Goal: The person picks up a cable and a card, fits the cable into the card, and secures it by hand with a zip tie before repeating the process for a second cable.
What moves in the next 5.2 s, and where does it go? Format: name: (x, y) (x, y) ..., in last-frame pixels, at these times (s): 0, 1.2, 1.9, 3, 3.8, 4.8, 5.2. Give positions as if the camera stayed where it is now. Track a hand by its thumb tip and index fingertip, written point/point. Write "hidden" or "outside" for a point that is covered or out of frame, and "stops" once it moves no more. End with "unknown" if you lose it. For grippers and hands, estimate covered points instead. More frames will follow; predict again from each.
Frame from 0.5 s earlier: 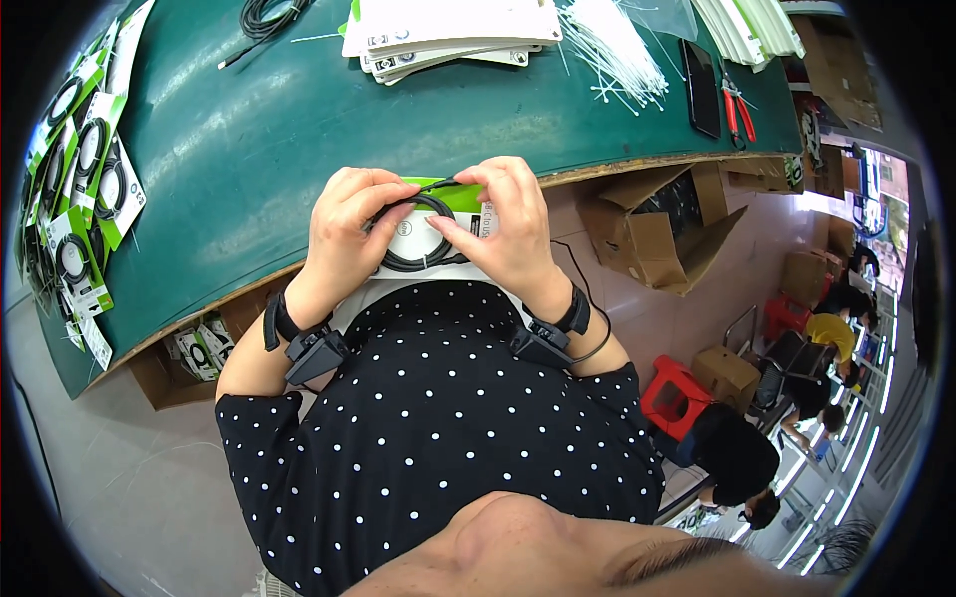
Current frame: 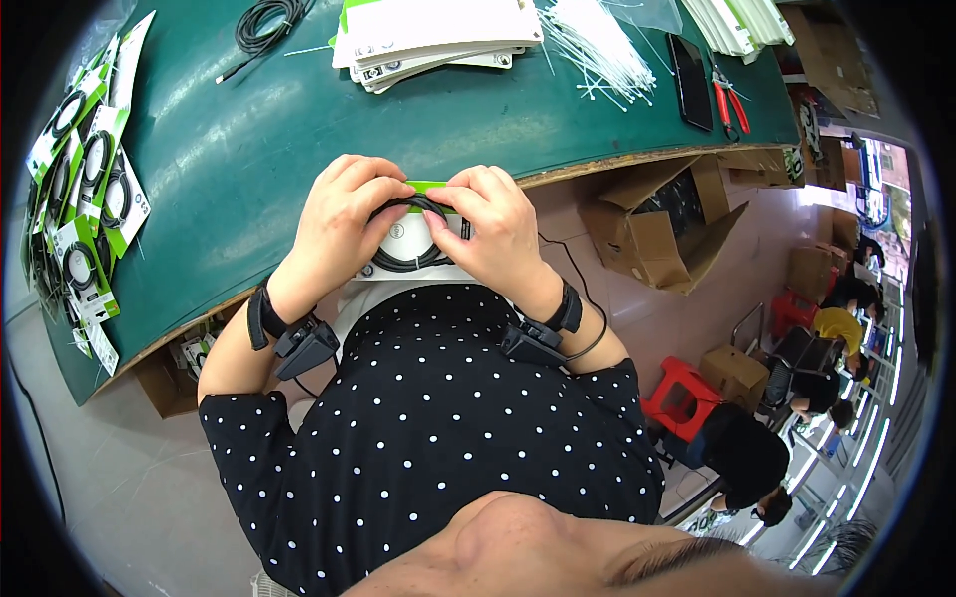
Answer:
green and white packaging card: (418, 231) (425, 238) (462, 301) (469, 315) (474, 318) (465, 312) (465, 311)
coiled black cable: (408, 234) (414, 240) (435, 311) (446, 325) (449, 326) (443, 319) (442, 318)
left hand: (398, 206)/(406, 187) (396, 220)/(397, 201) (422, 292)/(429, 271) (430, 313)/(443, 297) (428, 317)/(443, 304) (432, 308)/(440, 287) (432, 302)/(440, 277)
right hand: (436, 215)/(439, 198) (430, 213)/(427, 198) (583, 78)/(586, 67) (520, 229)/(518, 218) (466, 285)/(458, 280) (465, 289)/(452, 281) (476, 273)/(459, 268)

